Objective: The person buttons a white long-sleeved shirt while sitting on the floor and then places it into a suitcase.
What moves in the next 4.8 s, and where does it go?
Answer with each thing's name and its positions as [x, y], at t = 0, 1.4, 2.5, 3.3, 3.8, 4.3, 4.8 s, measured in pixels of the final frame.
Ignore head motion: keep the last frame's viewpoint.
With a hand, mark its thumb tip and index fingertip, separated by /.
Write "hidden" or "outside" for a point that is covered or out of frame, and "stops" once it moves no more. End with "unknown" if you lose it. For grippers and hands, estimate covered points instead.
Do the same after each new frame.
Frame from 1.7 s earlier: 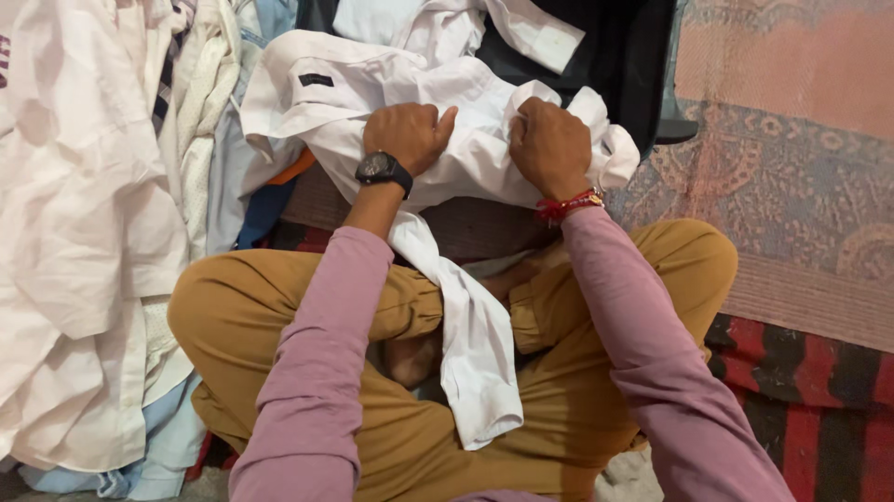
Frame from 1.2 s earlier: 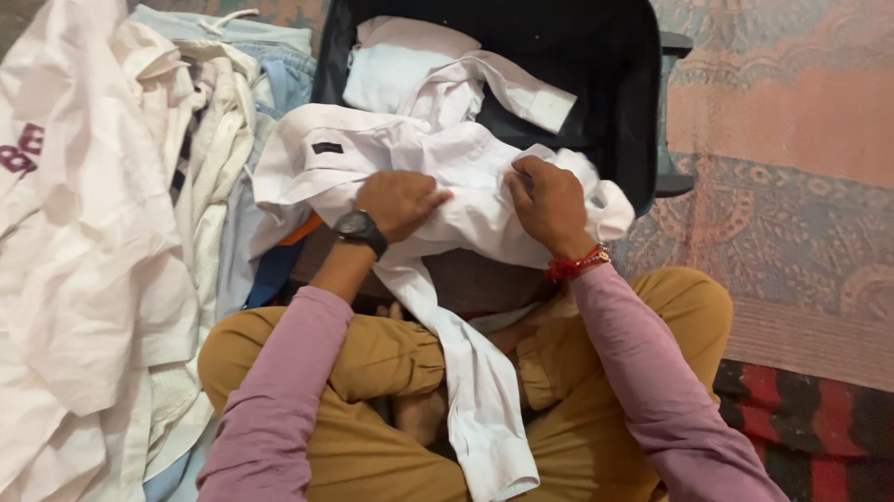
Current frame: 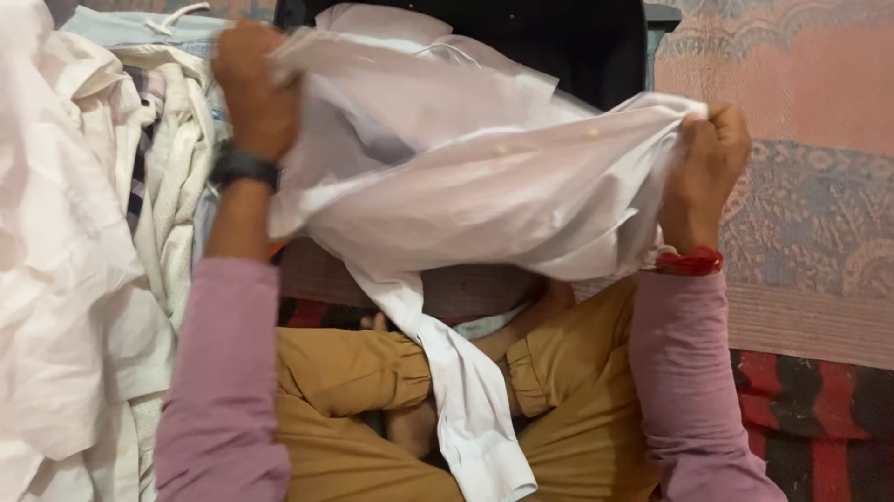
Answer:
white long-sleeved collared shirt: [468, 181] [425, 207] [462, 219] [454, 223] [452, 227] [440, 231] [441, 228]
left hand: [303, 80]/[288, 66] [284, 156]/[266, 160] [429, 219]/[420, 205] [393, 207]/[383, 167] [367, 197]/[376, 179] [376, 207]/[385, 192] [414, 213]/[412, 199]
right hand: [691, 123]/[683, 131] [604, 149]/[604, 136] [501, 199]/[507, 170] [506, 180]/[511, 168] [507, 176]/[510, 172] [462, 184]/[456, 182] [456, 200]/[448, 192]

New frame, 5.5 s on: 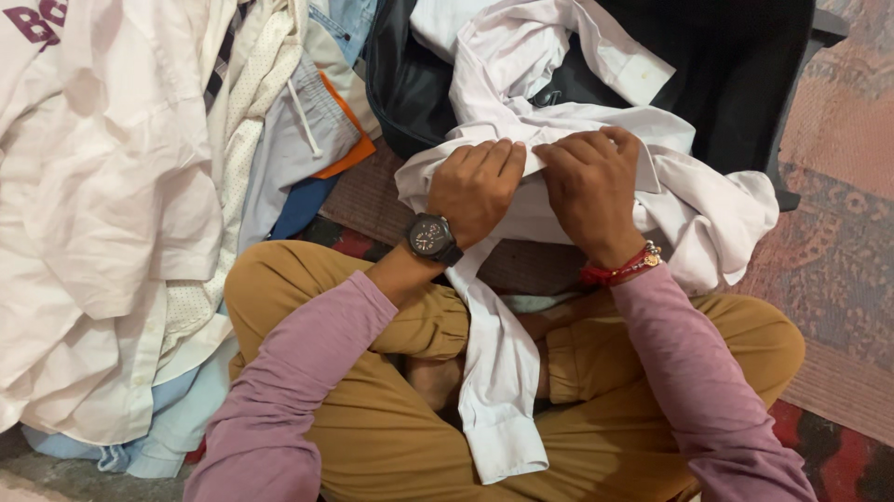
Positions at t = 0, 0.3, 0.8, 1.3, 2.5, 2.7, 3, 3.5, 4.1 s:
white long-sleeved collared shirt: [531, 195] [548, 188] [543, 189] [554, 185] [550, 185] [533, 184] [528, 183] [526, 179] [532, 175]
left hand: [512, 164]/[514, 144] [516, 168]/[522, 141] [512, 173]/[518, 152] [509, 177]/[520, 154] [489, 160]/[493, 145] [456, 128]/[457, 111] [453, 139]/[465, 114] [416, 113]/[431, 83] [410, 120]/[429, 94]
right hand: [546, 161]/[538, 153] [573, 142]/[563, 138] [563, 169]/[550, 141] [594, 145]/[580, 125] [621, 148]/[610, 126] [612, 141]/[611, 130] [594, 159]/[598, 146] [643, 122]/[646, 115] [628, 117]/[659, 100]

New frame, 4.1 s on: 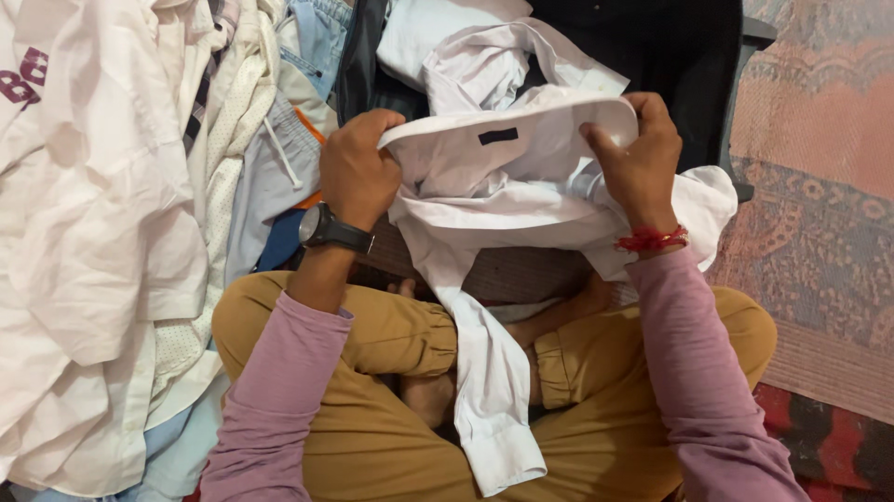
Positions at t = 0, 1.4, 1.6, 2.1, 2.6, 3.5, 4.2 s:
white long-sleeved collared shirt: [503, 188] [486, 197] [477, 196] [495, 196] [454, 184] [489, 183] [511, 203]
left hand: [381, 145]/[396, 120] [446, 164]/[421, 91] [405, 150]/[394, 94] [435, 172]/[450, 106] [270, 87]/[232, 69] [314, 135]/[299, 133] [496, 205]/[501, 168]
right hand: [588, 126]/[616, 108] [522, 183]/[530, 179] [506, 190]/[514, 168] [526, 174]/[538, 172] [630, 142]/[640, 133] [695, 161]/[683, 154] [603, 160]/[603, 157]

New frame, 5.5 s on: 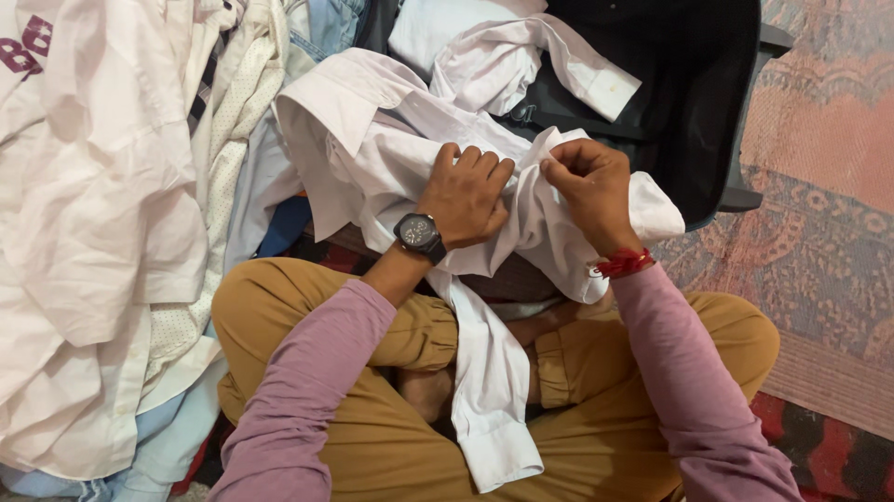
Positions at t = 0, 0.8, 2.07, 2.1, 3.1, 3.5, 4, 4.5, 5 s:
white long-sleeved collared shirt: [517, 195] [515, 202] [494, 193] [494, 193] [501, 199] [499, 204] [500, 205] stops
left hand: [502, 201]/[504, 169] [525, 185]/[517, 175] [476, 128]/[480, 118] [480, 130]/[481, 117] [515, 177]/[509, 161] [516, 175]/[508, 167] [521, 180]/[511, 173] stops
right hand: [543, 162]/[546, 163] [541, 172]/[537, 168] [536, 170]/[550, 147] [537, 169]/[548, 151] [524, 170]/[533, 162] [525, 170]/[530, 166] [531, 176]/[531, 177] [530, 183]/[544, 183] [532, 172]/[548, 177]

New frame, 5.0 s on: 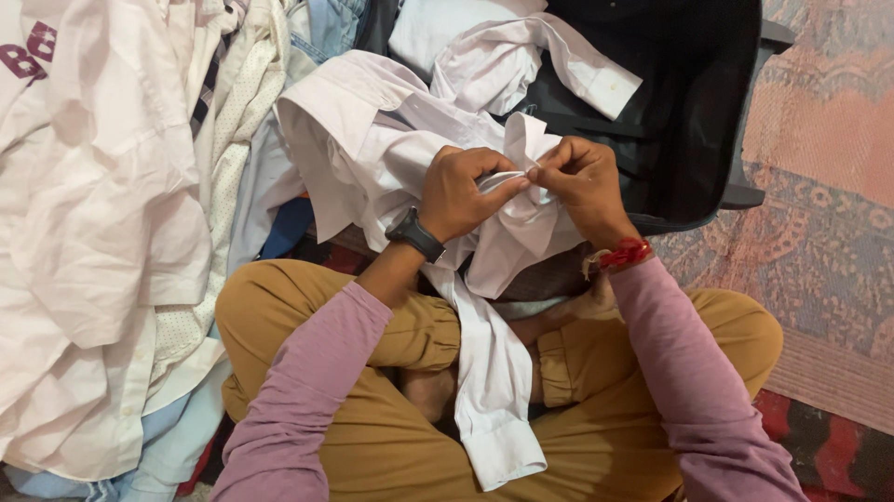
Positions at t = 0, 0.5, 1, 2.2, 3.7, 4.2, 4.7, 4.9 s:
white long-sleeved collared shirt: [500, 212] [472, 161] [467, 162] [517, 196] [496, 180] [507, 172] [490, 167] [492, 173]
left hand: [526, 183]/[512, 177] [527, 201]/[527, 198] [526, 205]/[528, 197] [521, 195]/[530, 166] [454, 135]/[443, 127] [495, 214]/[491, 188] [428, 120]/[416, 124] [455, 157]/[461, 125]
right hand: [532, 171]/[548, 176] [560, 147]/[576, 147] [548, 200]/[532, 163] [562, 196]/[555, 173] [480, 280]/[472, 283] [611, 163]/[575, 168] [653, 152]/[628, 120] [656, 159]/[649, 85]

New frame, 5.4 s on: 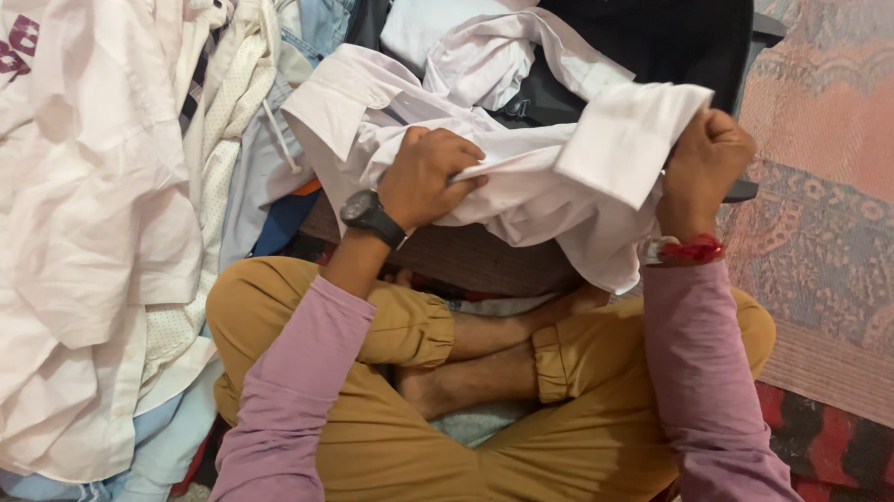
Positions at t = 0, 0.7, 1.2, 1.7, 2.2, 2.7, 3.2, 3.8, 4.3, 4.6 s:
white long-sleeved collared shirt: [503, 174] [477, 188] [476, 186] [477, 176] [494, 194] stops
left hand: [483, 184]/[480, 170] [482, 165]/[480, 138] [438, 130]/[462, 106] [518, 252]/[529, 189] [441, 193]/[441, 193] [483, 149]/[476, 126] [486, 144]/[485, 125] [495, 171]/[490, 155] [497, 169]/[487, 162] [499, 157]/[485, 157]
right hand: [694, 99]/[678, 133] [493, 213]/[503, 214] [514, 187]/[526, 156] [582, 158]/[590, 108] [861, 107]/[845, 75] [570, 152]/[570, 125] [512, 193]/[506, 158] [518, 173]/[524, 171] [500, 180]/[514, 175] [510, 173]/[518, 165]

